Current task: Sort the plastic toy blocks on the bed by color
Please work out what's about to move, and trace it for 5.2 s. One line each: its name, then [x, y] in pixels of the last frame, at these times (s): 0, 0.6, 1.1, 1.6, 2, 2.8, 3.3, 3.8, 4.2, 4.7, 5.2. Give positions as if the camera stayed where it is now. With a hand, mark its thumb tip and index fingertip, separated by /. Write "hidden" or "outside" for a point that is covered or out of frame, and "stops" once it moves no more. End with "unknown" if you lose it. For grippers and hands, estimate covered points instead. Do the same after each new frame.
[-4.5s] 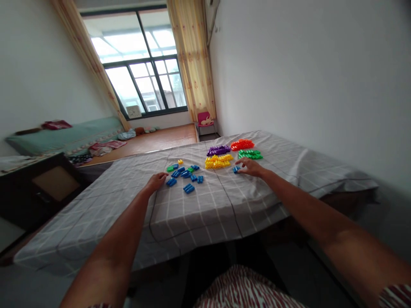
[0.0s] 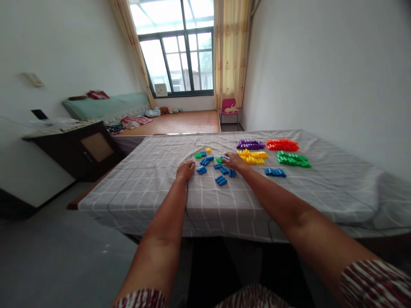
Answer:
blue toy block: [225, 159] [286, 164] [285, 171] stops
blue toy block: [221, 181] [221, 181] [221, 181] [221, 180] [248, 168] [257, 170] [257, 170] [257, 170] hidden hidden hidden
blue toy block: [210, 159] [210, 159] [210, 159] [210, 159] [210, 159] [210, 159] [217, 159] [263, 166] hidden hidden hidden
right hand: [223, 160]/[224, 157] [290, 163]/[289, 164] [284, 165]/[285, 164] [221, 184]/[215, 179] [241, 171]/[246, 166] [219, 162]/[216, 159] [219, 160]/[217, 156] [266, 164]/[264, 162] [252, 168]/[251, 164] [232, 168]/[229, 163] [205, 175]/[201, 172]

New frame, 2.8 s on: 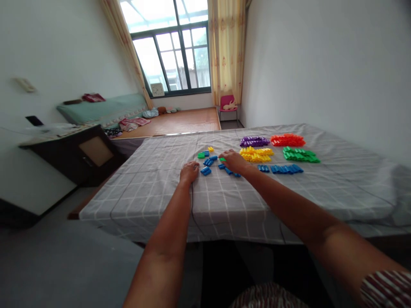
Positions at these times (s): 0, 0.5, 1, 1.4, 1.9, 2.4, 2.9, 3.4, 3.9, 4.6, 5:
blue toy block: [213, 158] [220, 158] [269, 163] hidden hidden hidden hidden hidden hidden hidden hidden
blue toy block: [205, 171] [205, 171] [205, 171] [205, 171] [205, 171] [207, 173] [275, 161] hidden hidden hidden hidden
blue toy block: [208, 163] [208, 163] [208, 163] [208, 163] [208, 163] [208, 163] [208, 163] [208, 163] [207, 164] [268, 153] [292, 162]
right hand: [223, 161]/[220, 158] [224, 159]/[221, 155] [273, 161]/[270, 159] [258, 166]/[256, 162] [237, 166]/[234, 162] [209, 176]/[205, 172] [273, 162]/[277, 163] [261, 159]/[262, 157] [211, 163]/[203, 161] [270, 152]/[270, 151] [296, 160]/[295, 158]

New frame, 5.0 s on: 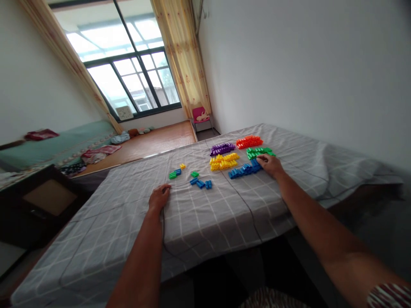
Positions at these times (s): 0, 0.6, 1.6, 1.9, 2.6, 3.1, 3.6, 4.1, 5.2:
blue toy block: [209, 184] [209, 184] [209, 184] [209, 184] [208, 187] [211, 185] [221, 180] [224, 178] [224, 178]
right hand: [257, 160]/[256, 159] [246, 167]/[244, 162] [267, 153]/[262, 157] [266, 154]/[261, 157] [213, 186]/[208, 185] [214, 188]/[208, 184] [222, 182]/[218, 175] [201, 187]/[198, 184] [195, 184]/[189, 184]

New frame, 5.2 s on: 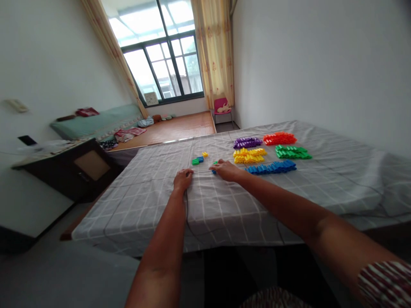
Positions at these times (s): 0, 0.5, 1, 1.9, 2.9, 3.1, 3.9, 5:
blue toy block: [215, 171] [256, 154] hidden hidden hidden hidden hidden hidden
blue toy block: [200, 159] [200, 159] [200, 159] [200, 159] [223, 159] [272, 153] hidden hidden
green toy block: [195, 162] [195, 162] [195, 162] [195, 162] [196, 171] [194, 172] [202, 171] [202, 171]
right hand: [218, 172]/[211, 172] [256, 159]/[253, 153] [300, 155]/[297, 161] [215, 171]/[210, 164] [227, 165]/[225, 155] [269, 159]/[271, 153] [225, 170]/[221, 165] [273, 162]/[272, 160]

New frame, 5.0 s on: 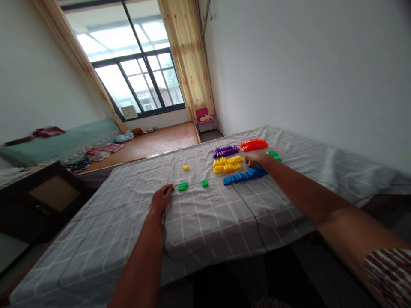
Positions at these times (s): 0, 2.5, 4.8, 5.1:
right hand: [250, 169]/[249, 167] [236, 157]/[234, 153] [219, 155]/[224, 155] [224, 152]/[229, 152]

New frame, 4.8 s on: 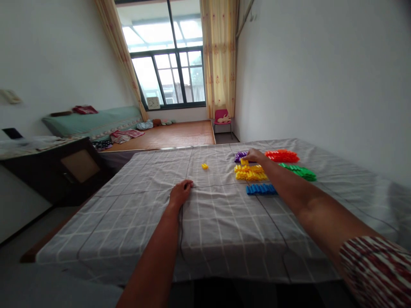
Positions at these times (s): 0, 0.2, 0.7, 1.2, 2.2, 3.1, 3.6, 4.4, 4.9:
left hand: [189, 186]/[193, 183] [189, 185]/[193, 182] [189, 186]/[193, 182] [190, 186]/[194, 183] [189, 187]/[192, 182] [229, 176]/[229, 173] [226, 175]/[228, 175] [226, 175]/[228, 173] [247, 174]/[245, 172]
right hand: [243, 160]/[248, 160] [249, 158]/[255, 158] [236, 158]/[241, 157] [196, 174]/[195, 168] [286, 157]/[284, 157] [325, 176]/[321, 172] [321, 178]/[318, 176] [320, 177]/[316, 175] [300, 181]/[296, 170]

